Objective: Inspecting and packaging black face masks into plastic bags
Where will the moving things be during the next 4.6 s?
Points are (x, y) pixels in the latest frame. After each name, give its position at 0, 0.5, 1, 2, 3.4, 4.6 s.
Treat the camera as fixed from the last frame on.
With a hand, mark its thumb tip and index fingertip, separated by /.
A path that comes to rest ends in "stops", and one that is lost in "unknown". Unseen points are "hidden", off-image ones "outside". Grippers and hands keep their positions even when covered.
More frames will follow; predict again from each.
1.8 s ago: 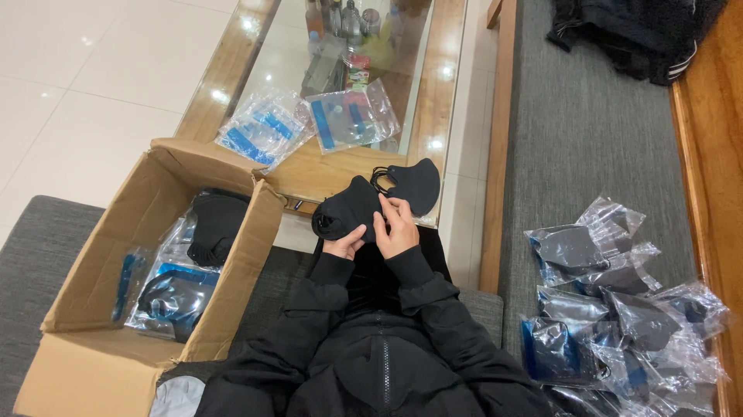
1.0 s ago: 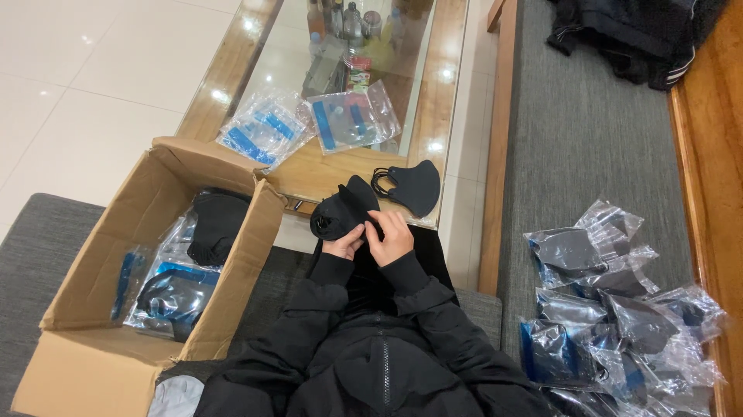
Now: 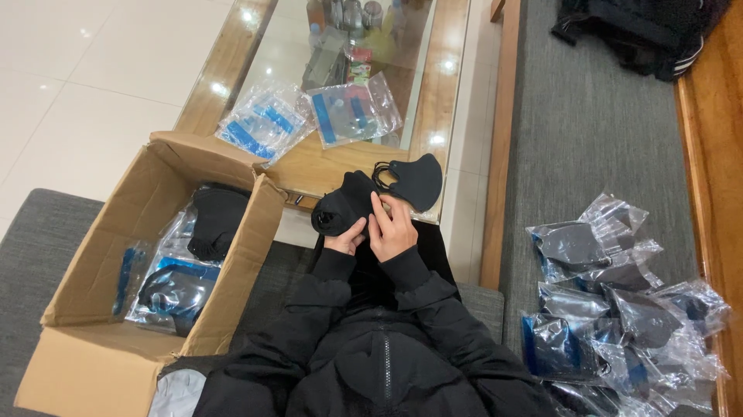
stack of black face masks: (344, 207) (344, 210) (344, 210) (344, 204) (373, 180) (363, 185)
black face mask: hidden hidden hidden (412, 171) (433, 130) (433, 130)
left hand: (371, 216)/(349, 203) (367, 219)/(351, 210) (369, 222)/(354, 211) (365, 224)/(358, 219) (397, 192)/(374, 186) (386, 202)/(363, 190)
right hand: (371, 214)/(371, 193) (373, 210)/(374, 188) (371, 209)/(373, 203) (425, 188)/(426, 189) (418, 158)/(418, 144) (399, 183)/(397, 180)

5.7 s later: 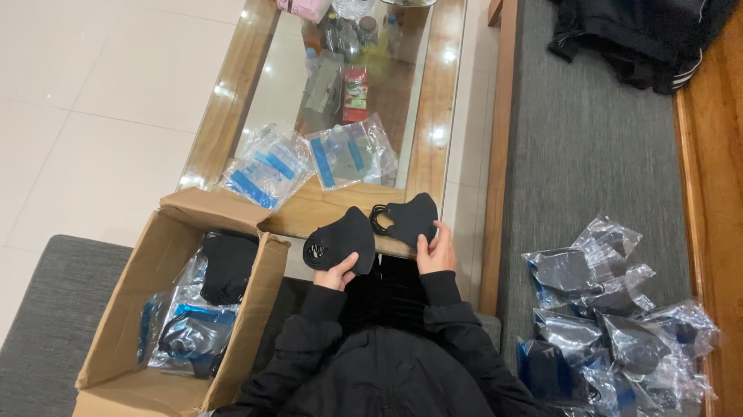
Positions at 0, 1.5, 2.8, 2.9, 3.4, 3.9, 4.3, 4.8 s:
stack of black face masks: (341, 243) (359, 245) (352, 251) (349, 247) (348, 248) (335, 237) (342, 239) (349, 239)
black face mask: hidden hidden hidden hidden (368, 233) (411, 216) stops
left hand: (358, 253)/(339, 241) (376, 251)/(351, 243) (374, 258)/(358, 248) (372, 251)/(351, 240) (375, 253)/(351, 240) (351, 246)/(333, 237) (357, 247)/(340, 236) (363, 246)/(343, 238)
right hand: (423, 236)/(437, 225) (383, 242)/(396, 217) (380, 241)/(385, 237) (378, 247)/(382, 241) (386, 246)/(386, 241) (422, 233)/(426, 230) (417, 234)/(431, 218) (413, 236)/(423, 220)

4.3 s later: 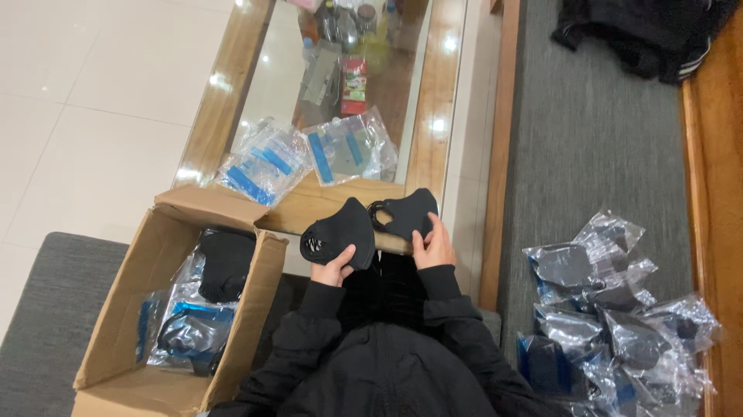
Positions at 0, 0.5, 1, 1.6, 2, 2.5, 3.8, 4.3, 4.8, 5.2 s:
stack of black face masks: (340, 236) (347, 237) (362, 240) (366, 244) (368, 250) (355, 249) (335, 239) (338, 237) (344, 238) (350, 239)
black face mask: hidden hidden hidden hidden hidden hidden (385, 219) (412, 213) stops
left hand: (356, 244)/(338, 233) (361, 244)/(341, 236) (379, 251)/(353, 241) (383, 258)/(360, 243) (387, 262)/(368, 248) (381, 256)/(361, 247) (356, 245)/(336, 236) (353, 243)/(333, 235) (357, 245)/(337, 237) (364, 244)/(342, 235)
right hand: (417, 231)/(431, 215) (413, 233)/(423, 217) (394, 230)/(401, 209) (391, 233)/(399, 209) (390, 234)/(395, 216) (382, 241)/(385, 234) (404, 235)/(408, 229) (427, 232)/(429, 229) (421, 233)/(434, 220) (421, 232)/(434, 218)

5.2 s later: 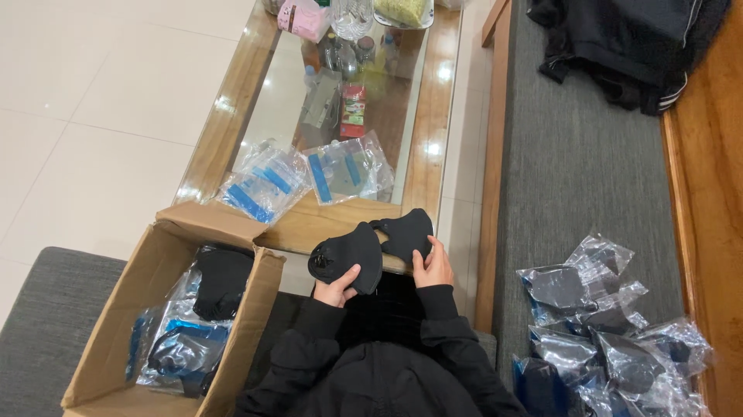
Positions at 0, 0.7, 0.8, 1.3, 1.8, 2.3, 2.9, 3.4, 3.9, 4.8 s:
stack of black face masks: (347, 257) (361, 262) (361, 260) (366, 271) (357, 271) (342, 262) (337, 259) (327, 254) (334, 254) (360, 266)
black face mask: hidden hidden hidden hidden hidden hidden (361, 245) (405, 231) stops
left hand: (361, 262)/(340, 254) (377, 269)/(355, 256) (378, 271)/(357, 257) (382, 278)/(362, 264) (373, 277)/(367, 264) (360, 266)/(356, 256) (359, 264)/(337, 256) (342, 261)/(320, 255) (348, 262)/(328, 254) (379, 275)/(360, 259)
right hand: (417, 251)/(429, 238) (383, 260)/(393, 235) (383, 260)/(393, 235) (387, 253)/(394, 227) (385, 253)/(387, 251) (368, 268)/(372, 259) (385, 256)/(389, 251) (415, 248)/(426, 240) (415, 251)/(429, 234) (384, 259)/(394, 233)

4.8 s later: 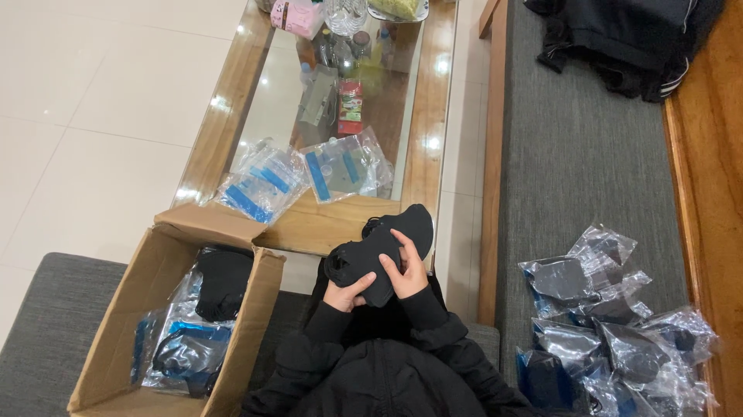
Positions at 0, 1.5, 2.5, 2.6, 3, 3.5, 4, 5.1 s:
stack of black face masks: (361, 264) (345, 263) (326, 254) (329, 254) (336, 256) (347, 258) (361, 264) (352, 268)
left hand: (380, 273)/(361, 257) (373, 269)/(353, 254) (344, 261)/(319, 257) (347, 263)/(322, 258) (351, 265)/(329, 259) (364, 266)/(342, 257) (380, 274)/(356, 259) (377, 273)/(359, 263)
right hand: (385, 257)/(394, 230) (375, 262)/(375, 260) (417, 242)/(421, 238) (417, 242)/(423, 236) (417, 243)/(428, 228) (413, 241)/(419, 228) (381, 256)/(389, 230) (377, 260)/(380, 251)

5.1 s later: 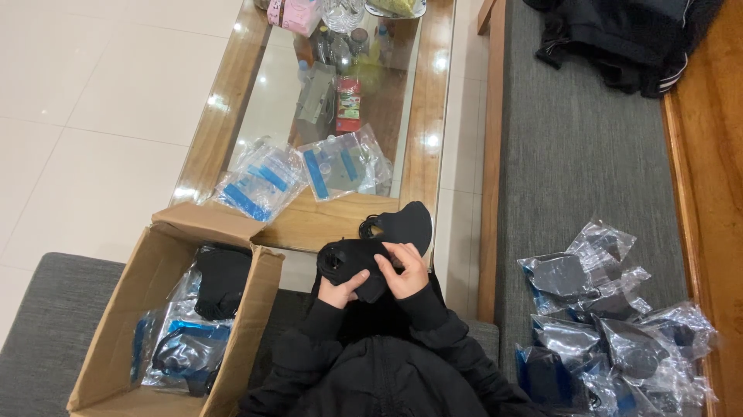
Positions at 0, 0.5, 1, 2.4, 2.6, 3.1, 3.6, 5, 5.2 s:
stack of black face masks: (352, 265) (345, 260) (341, 259) (333, 253) (334, 252) (348, 257) (360, 263) (349, 259) (345, 263)
left hand: (376, 270)/(359, 260) (373, 265)/(352, 252) (367, 266)/(343, 254) (348, 262)/(322, 255) (349, 260)/(324, 253) (364, 265)/(342, 254) (379, 274)/(353, 260) (371, 271)/(350, 257) (369, 271)/(347, 258)
right hand: (376, 257)/(379, 248) (374, 260)/(373, 256) (372, 261)/(371, 253) (419, 242)/(433, 227) (419, 242)/(430, 227) (407, 238)/(416, 222) (386, 254)/(394, 229) (379, 257)/(377, 251) (372, 259)/(370, 254)

